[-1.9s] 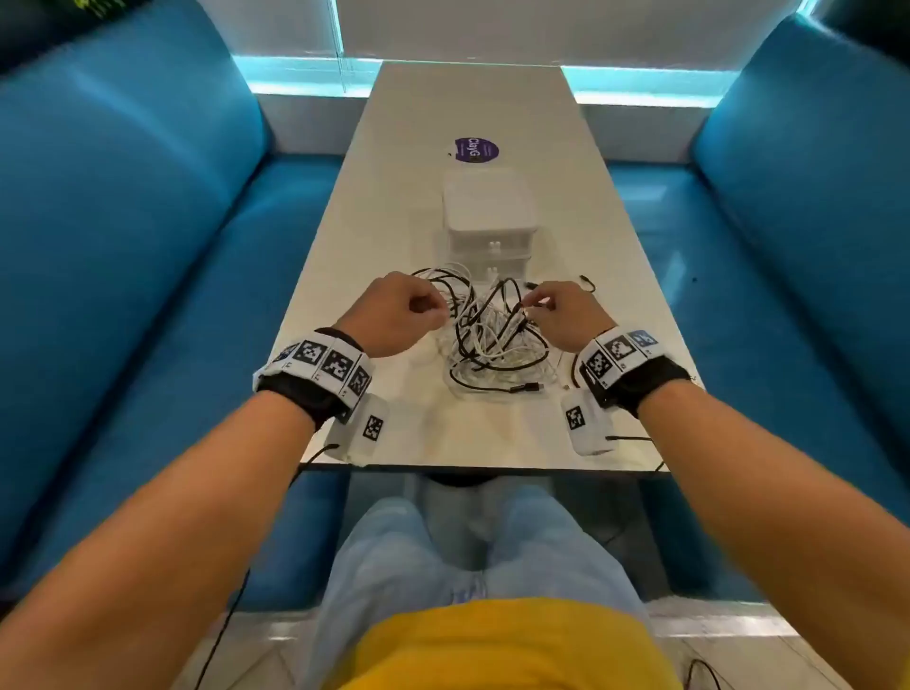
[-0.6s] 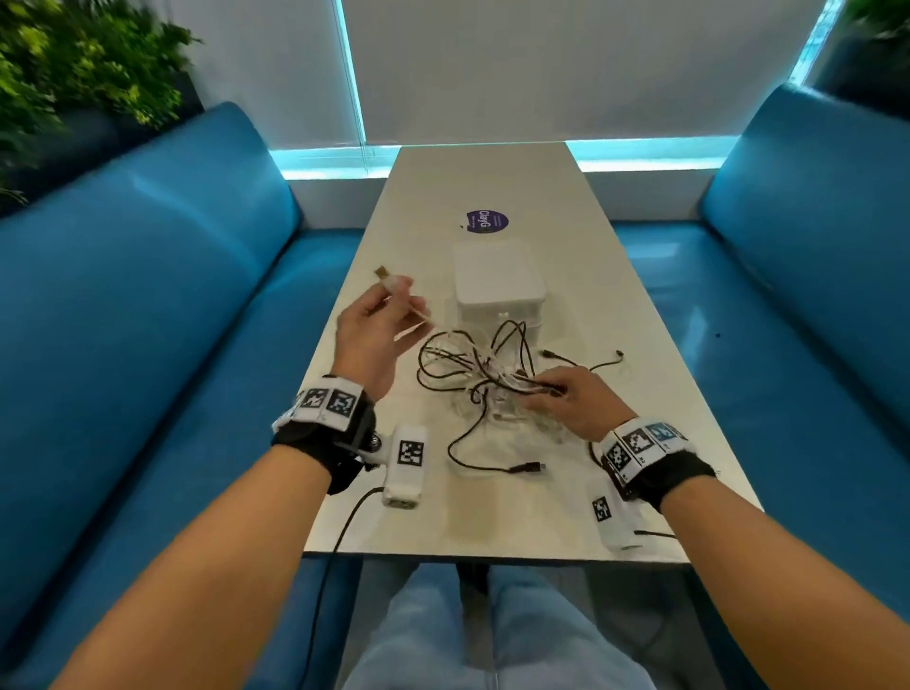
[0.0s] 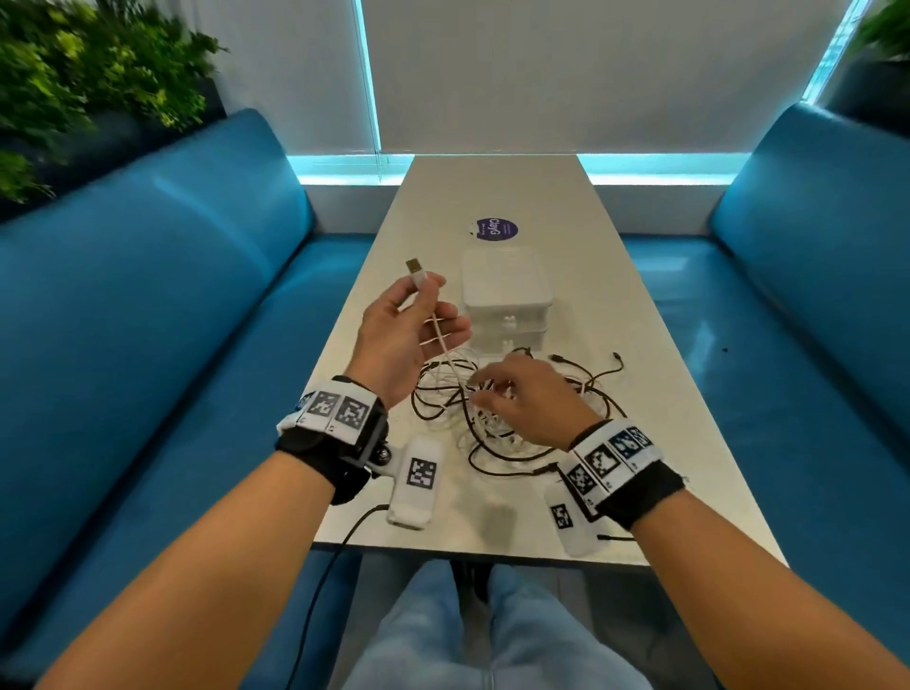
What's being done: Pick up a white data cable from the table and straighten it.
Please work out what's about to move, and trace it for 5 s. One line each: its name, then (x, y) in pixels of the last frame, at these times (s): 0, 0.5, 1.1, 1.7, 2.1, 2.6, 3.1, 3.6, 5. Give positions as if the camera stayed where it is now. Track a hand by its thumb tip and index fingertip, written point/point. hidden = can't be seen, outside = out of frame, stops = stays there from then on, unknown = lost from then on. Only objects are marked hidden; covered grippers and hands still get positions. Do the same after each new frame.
tangle of black and white cables: (491, 405) (510, 390) (497, 374) (515, 390) (504, 362) (506, 384) (527, 385) (515, 373) (518, 403)
white USB data cable: (444, 341) (475, 320) (438, 357) (486, 359) (425, 307) (474, 325) (522, 347) (466, 321) (394, 305)
left hand: (428, 279)/(443, 285) (433, 221)/(456, 231) (448, 294)/(449, 295) (508, 338)/(509, 354) (430, 266)/(448, 283) (497, 308)/(508, 311) (521, 396)/(515, 388) (514, 344)/(510, 353) (506, 352)/(506, 328)
right hand: (470, 391)/(469, 375) (515, 425)/(530, 428) (500, 367)/(501, 387) (506, 383)/(512, 373) (531, 384)/(543, 405) (502, 356)/(499, 360) (545, 312)/(530, 311) (514, 361)/(518, 369) (524, 341)/(522, 357)

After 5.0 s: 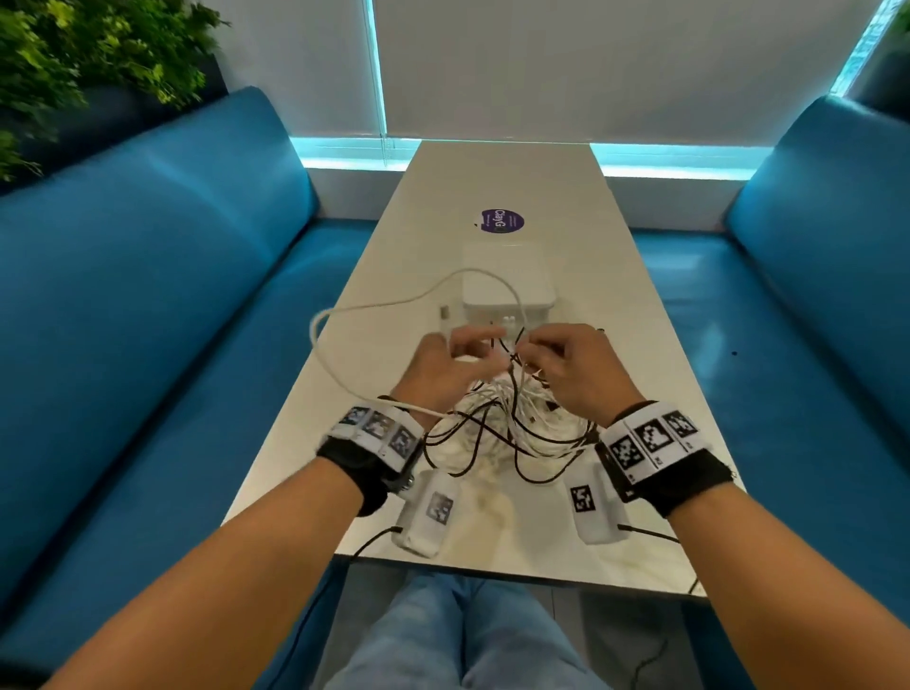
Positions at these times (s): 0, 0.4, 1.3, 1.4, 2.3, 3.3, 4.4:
tangle of black and white cables: (512, 413) (537, 404) (517, 400) (515, 400) (503, 423) (508, 391) (516, 412)
white USB data cable: (384, 303) (495, 285) (350, 356) (345, 358) (374, 352) (476, 266) (398, 282)
left hand: (502, 358)/(503, 331) (535, 379)/(525, 397) (464, 331)/(476, 344) (455, 330)/(467, 343) (512, 365)/(501, 342) (490, 348)/(509, 329) (512, 336)/(514, 332)
right hand: (522, 347)/(519, 364) (546, 325)/(535, 328) (532, 408)/(547, 434) (536, 409)/(546, 434) (508, 365)/(494, 366) (552, 311)/(544, 309) (519, 351)/(512, 371)

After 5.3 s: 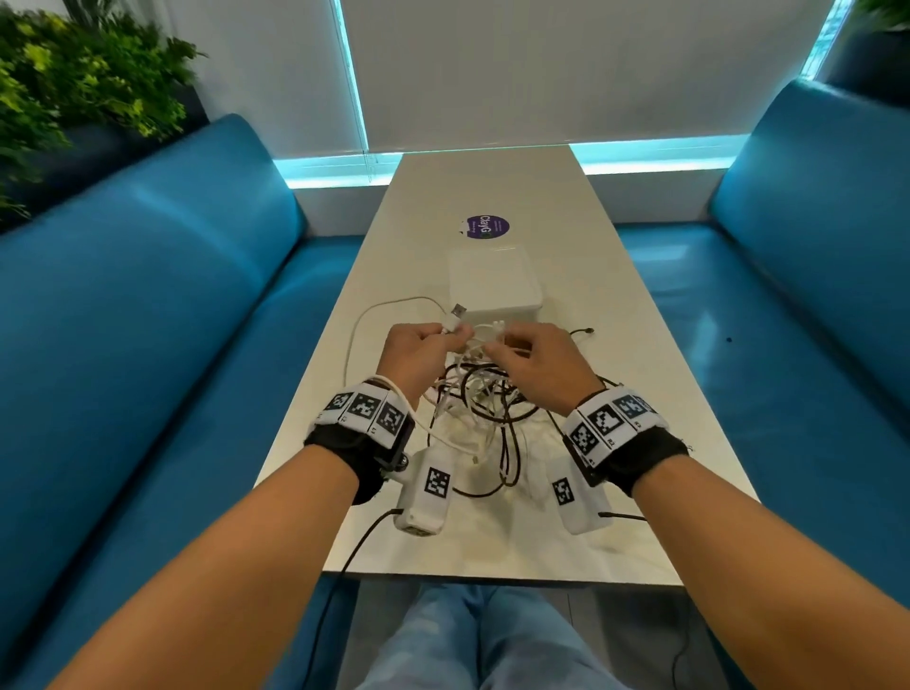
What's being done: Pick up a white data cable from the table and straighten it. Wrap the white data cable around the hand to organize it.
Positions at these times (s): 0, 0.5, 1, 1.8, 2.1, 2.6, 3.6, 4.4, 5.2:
tangle of black and white cables: (486, 403) (511, 430) (558, 438) (558, 438) (558, 438) (558, 438) (558, 438) (503, 456) (488, 455)
white USB data cable: (363, 320) (419, 337) (639, 454) (751, 543) (763, 585) (771, 626) (575, 474) (517, 537) (459, 554)
left hand: (469, 326)/(465, 339) (514, 368)/(514, 385) (668, 494)/(658, 498) (730, 533)/(690, 517) (772, 486)/(760, 496) outside (571, 295)/(581, 326) (497, 404)/(487, 436) (447, 423)/(448, 454)
right hand: (481, 339)/(490, 353) (535, 329)/(489, 309) (650, 400)/(627, 394) (804, 537)/(803, 546) outside (758, 632)/(734, 576) (581, 394)/(558, 396) (514, 452)/(508, 422) (514, 411)/(508, 388)

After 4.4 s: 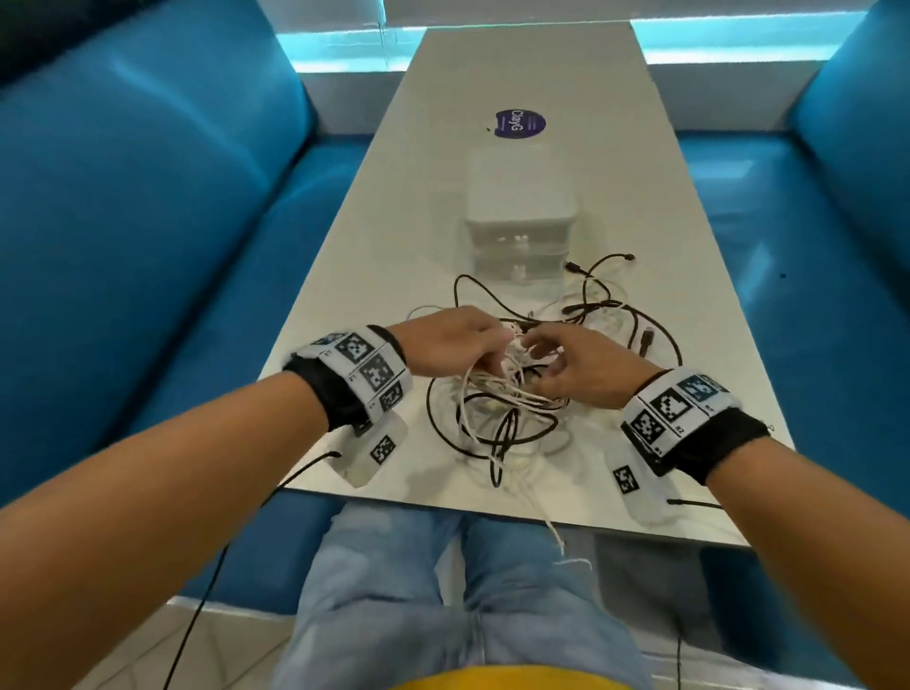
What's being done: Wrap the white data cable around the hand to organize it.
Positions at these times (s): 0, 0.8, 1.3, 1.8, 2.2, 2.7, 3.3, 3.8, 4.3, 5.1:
tangle of black and white cables: (512, 391) (494, 389) (488, 396) (487, 406) (468, 415) (483, 399) (495, 383) (518, 369) (511, 405) (510, 375)
white USB data cable: (519, 477) (456, 487) (459, 488) (461, 487) (473, 479) (467, 478) (457, 510) (463, 443) (458, 443) (450, 451)
white USB data cable: hidden hidden (553, 281) (508, 285) (470, 303) (464, 296) (530, 309) (464, 247) (529, 266) (452, 245)
left hand: (510, 331)/(496, 367) (451, 350)/(450, 384) (447, 345)/(450, 376) (455, 299)/(477, 311) (460, 292)/(458, 291) (409, 209)/(437, 223) (511, 304)/(521, 290) (463, 213)/(479, 229) (495, 242)/(517, 247) (491, 276)/(504, 289)
right hand: (525, 385)/(521, 353) (529, 341)/(526, 314) (559, 259)/(552, 258) (515, 290)/(515, 285) (468, 300)/(466, 302) (479, 331)/(495, 334) (523, 292)/(519, 283) (542, 389)/(536, 382) (495, 296)/(483, 291) (536, 348)/(529, 349)

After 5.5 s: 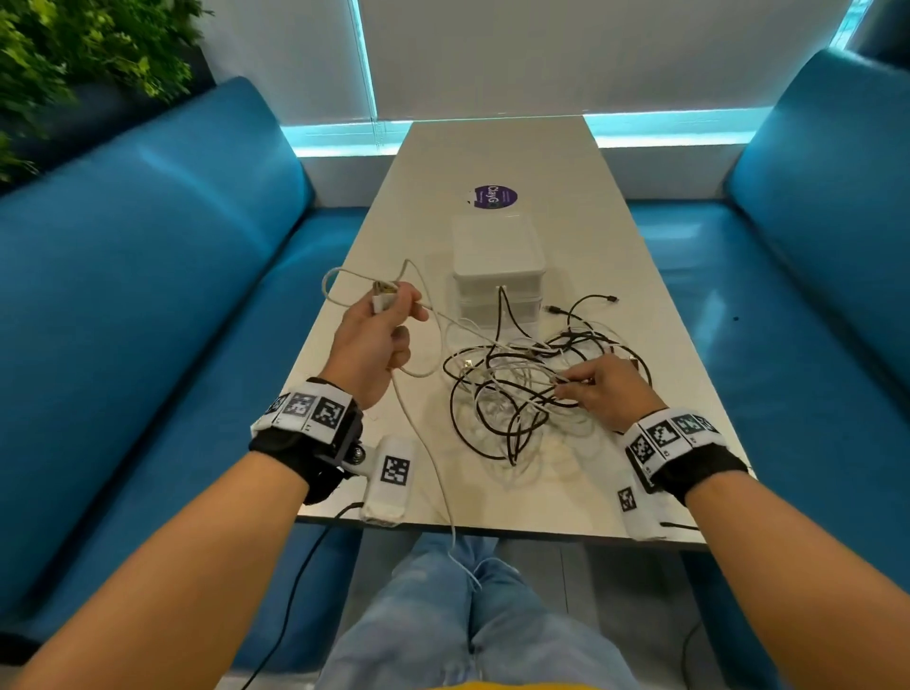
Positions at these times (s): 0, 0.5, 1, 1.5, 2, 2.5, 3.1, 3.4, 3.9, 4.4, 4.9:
tangle of black and white cables: (515, 387) (516, 387) (508, 392) (507, 395) (519, 396) (524, 389) (533, 384) stops
white USB data cable: (424, 448) (418, 448) (409, 448) (446, 442) (470, 520) (425, 451) (520, 499) (608, 517) (779, 602) (799, 607) (779, 621)
white USB data cable: (412, 292) (404, 299) (418, 298) (439, 251) (575, 294) (418, 337) (639, 525) (703, 612) (795, 628) (816, 636) (788, 665)
left hand: (407, 288)/(417, 298) (386, 287)/(396, 297) (400, 286)/(411, 295) (463, 301)/(471, 276) (523, 329)/(531, 342) (398, 263)/(405, 276) (612, 371)/(618, 377) (698, 414)/(717, 408) (869, 432)/(858, 473) outside (869, 450)/(857, 484)
right hand: (554, 389)/(552, 384) (546, 388)/(542, 386) (548, 387)/(533, 355) (494, 312)/(491, 324) (524, 314)/(514, 301) (562, 400)/(564, 413) (616, 380)/(608, 384) (749, 496)/(741, 498) (737, 528)/(728, 546) (744, 650)/outside (716, 647)/(714, 595)

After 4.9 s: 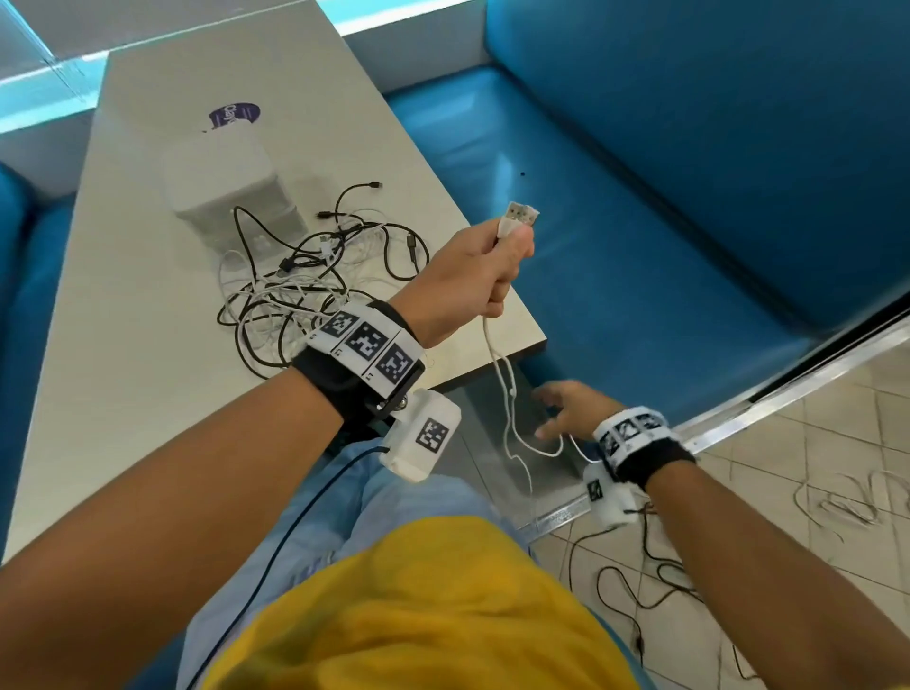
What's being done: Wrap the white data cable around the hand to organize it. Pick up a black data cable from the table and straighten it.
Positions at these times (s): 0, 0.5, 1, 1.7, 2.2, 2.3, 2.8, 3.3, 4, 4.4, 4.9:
tangle of black and white cables: (306, 292) (306, 292) (306, 292) (306, 292) (306, 292) (274, 314) (270, 326) (264, 333) (245, 340) (221, 330) (215, 325)
white USB data cable: (505, 391) (467, 358) (409, 357) (293, 380) (231, 392) (224, 405) (290, 467) (294, 470) (256, 473) (206, 454) (194, 479)
white USB data cable: (516, 420) (470, 380) (429, 366) (312, 389) (256, 402) (247, 414) (313, 467) (316, 466) (280, 478) (230, 461) (225, 489)
left hand: (523, 228)/(519, 259) (458, 200)/(463, 230) (364, 198)/(360, 224) (222, 209)/(249, 222) (134, 245)/(150, 252) (172, 258)/(167, 268) (263, 342)/(246, 344) (250, 356)/(237, 345) (223, 345)/(226, 338) (174, 283)/(132, 283) (145, 254)/(121, 235)
right hand: (535, 438)/(531, 403) (461, 351)/(450, 304) (437, 300)/(424, 300) (200, 187)/(201, 194) (278, 279)/(280, 258) (281, 303)/(278, 297) (299, 344)/(303, 305) (263, 301)/(261, 312) (232, 316)/(236, 317) (244, 282)/(241, 273) (234, 259)/(198, 222)

